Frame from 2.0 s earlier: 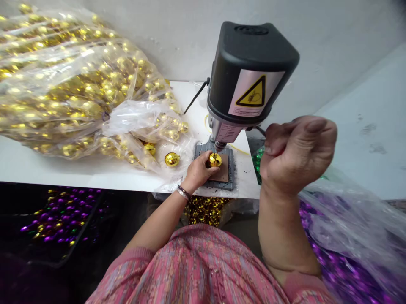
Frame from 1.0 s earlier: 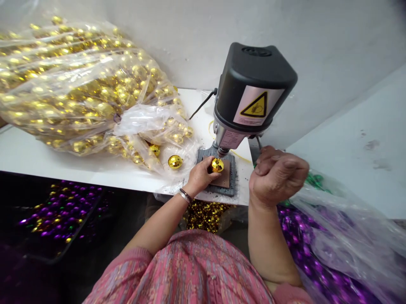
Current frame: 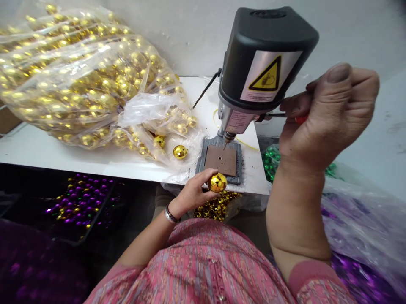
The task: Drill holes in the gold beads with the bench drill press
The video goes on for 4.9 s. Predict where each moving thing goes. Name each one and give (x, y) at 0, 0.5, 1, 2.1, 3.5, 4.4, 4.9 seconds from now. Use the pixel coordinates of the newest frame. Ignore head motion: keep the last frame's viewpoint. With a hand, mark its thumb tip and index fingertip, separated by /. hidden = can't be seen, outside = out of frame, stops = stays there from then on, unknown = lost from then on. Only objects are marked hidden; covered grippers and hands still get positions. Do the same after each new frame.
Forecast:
drill press feed lever with red knob: (285, 116) (283, 116) (286, 114) (289, 114) (269, 127) (281, 119) (278, 121)
gold faceted bead: (180, 152) (180, 152) (199, 149) (222, 154) (223, 154) (208, 177) (210, 189)
left hand: (219, 194)/(220, 172) (179, 150)/(176, 146) (201, 150)/(200, 145) (222, 163)/(223, 148) (223, 163)/(224, 149) (208, 187)/(207, 167) (211, 202)/(211, 176)
right hand: (338, 66)/(314, 94) (340, 76)/(312, 88) (340, 73)/(312, 91) (330, 88)/(302, 104) (305, 142)/(281, 150) (335, 78)/(319, 99) (331, 80)/(320, 103)

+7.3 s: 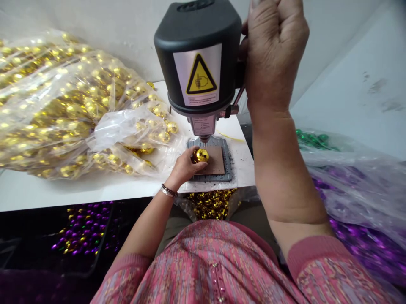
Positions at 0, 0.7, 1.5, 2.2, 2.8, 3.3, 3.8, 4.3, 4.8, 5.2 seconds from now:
drill press feed lever with red knob: (242, 89) (245, 94) (229, 121) (228, 127) (238, 118) (234, 119) (232, 119) (241, 106) (245, 86) (242, 89)
gold faceted bead: (202, 156) (207, 155) (207, 155) (207, 155) (201, 177) hidden hidden hidden hidden hidden
gold faceted bead: hidden hidden hidden hidden hidden (153, 150) (165, 152) (189, 161) (199, 156) (201, 155)
left hand: (204, 163)/(200, 149) (211, 164)/(209, 147) (212, 164)/(211, 152) (212, 164)/(211, 152) (205, 185)/(204, 164) (156, 154)/(157, 147) (170, 157)/(164, 146) (192, 164)/(188, 151) (202, 160)/(199, 149) (204, 162)/(200, 149)
right hand: outside/(256, 21) (257, 13)/(252, 23) (254, 119)/(243, 129) (260, 137)/(248, 144) (276, 64)/(266, 104) (271, 75)/(265, 101) (271, 85)/(257, 100) (277, 34)/(258, 69) outside/(268, 16) outside/(263, 17)

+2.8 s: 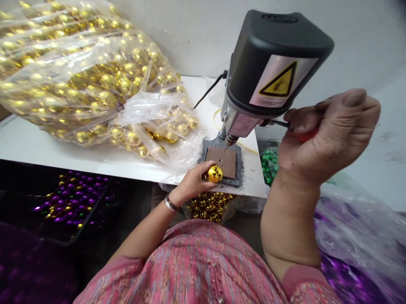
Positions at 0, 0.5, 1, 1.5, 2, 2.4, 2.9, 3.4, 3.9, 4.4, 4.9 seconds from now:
drill press feed lever with red knob: (287, 126) (283, 125) (286, 124) (301, 114) (293, 99) (288, 101) (291, 99) (295, 120) (280, 128) (275, 131) (285, 128)
gold faceted bead: hidden (168, 138) (181, 143) (204, 157) (213, 155) (215, 154) (220, 155) stops
left hand: (214, 183)/(217, 163) (171, 142)/(173, 136) (185, 148)/(181, 137) (208, 161)/(204, 147) (216, 159)/(214, 148) (217, 162)/(215, 148) (220, 164)/(222, 147) (221, 165)/(224, 150) (222, 165)/(224, 154) (222, 165)/(224, 154) (222, 166)/(224, 151)
right hand: (354, 85)/(320, 119) (344, 93)/(322, 116) (348, 102)/(317, 113) (378, 58)/(330, 86) (374, 9)/(346, 42) (356, 14)/(339, 41) (358, 11)/(332, 40) (345, 79)/(314, 87) (312, 130)/(289, 137) (308, 146)/(289, 148) (350, 111)/(313, 130)

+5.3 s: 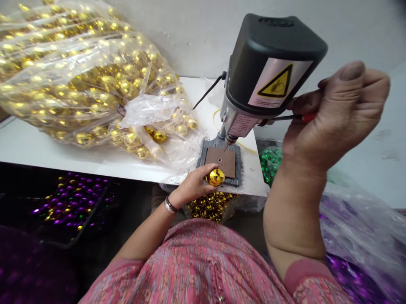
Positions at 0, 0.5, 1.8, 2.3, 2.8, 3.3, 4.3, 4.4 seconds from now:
drill press feed lever with red knob: (292, 117) (289, 119) (294, 119) (304, 111) (303, 110) (281, 127) (275, 131) (279, 131)
gold faceted bead: (159, 136) (151, 131) (212, 155) (218, 153) (221, 156) stops
left hand: (214, 187)/(220, 167) (160, 138)/(165, 136) (217, 158)/(214, 153) (221, 160)/(219, 149) (223, 164)/(222, 147) stops
right hand: (353, 67)/(327, 89) (341, 74)/(319, 86) (347, 82)/(316, 98) (341, 50)/(333, 79) (349, 54)/(329, 64) (314, 123)/(290, 127) (324, 143)/(292, 149) (343, 130)/(303, 140)

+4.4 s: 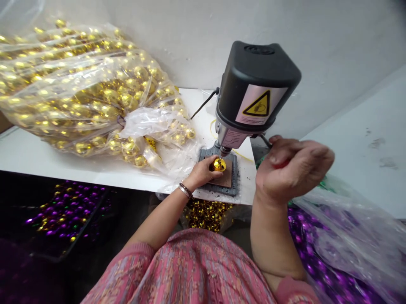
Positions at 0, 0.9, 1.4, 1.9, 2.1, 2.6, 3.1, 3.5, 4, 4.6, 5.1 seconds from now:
drill press feed lever with red knob: (268, 144) (277, 134) (279, 131) (277, 136) (277, 136) (287, 118) (282, 110) (287, 108) (287, 108) (288, 111) (277, 138)
gold faceted bead: hidden hidden hidden (180, 154) (181, 159) (193, 164) (205, 162) (211, 162) (216, 163) stops
right hand: (324, 147)/(291, 154) (320, 105)/(306, 119) (323, 109)/(299, 119) (318, 116)/(300, 121) (320, 116)/(298, 121) (328, 67)/(309, 89) (315, 51)/(309, 74) (331, 60)/(308, 73) (337, 59)/(307, 73) (360, 32)/(318, 62) (348, 108)/(298, 120)

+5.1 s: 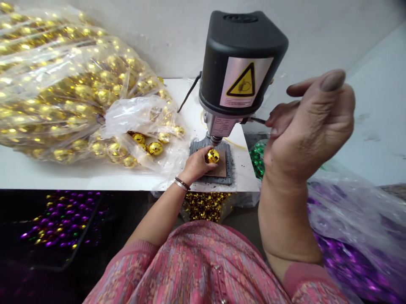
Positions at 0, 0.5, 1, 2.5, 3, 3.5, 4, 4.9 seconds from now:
drill press feed lever with red knob: (265, 122) (257, 131) (253, 133) (263, 121) (264, 121) (270, 93) (266, 101) (258, 121)
gold faceted bead: (155, 149) (155, 149) (155, 149) (147, 147) (183, 154) (199, 151) (207, 154) (212, 157)
left hand: (215, 165)/(213, 148) (215, 165)/(213, 148) (216, 166)/(214, 148) (156, 145)/(153, 142) (184, 156)/(185, 145) (204, 154)/(202, 144) (210, 162)/(207, 148) (213, 166)/(212, 149)
right hand: (337, 79)/(285, 100) (313, 118)/(277, 124) (303, 138)/(274, 145) (325, 78)/(294, 97) (325, 81)/(293, 97) (310, 4)/(302, 29) unknown

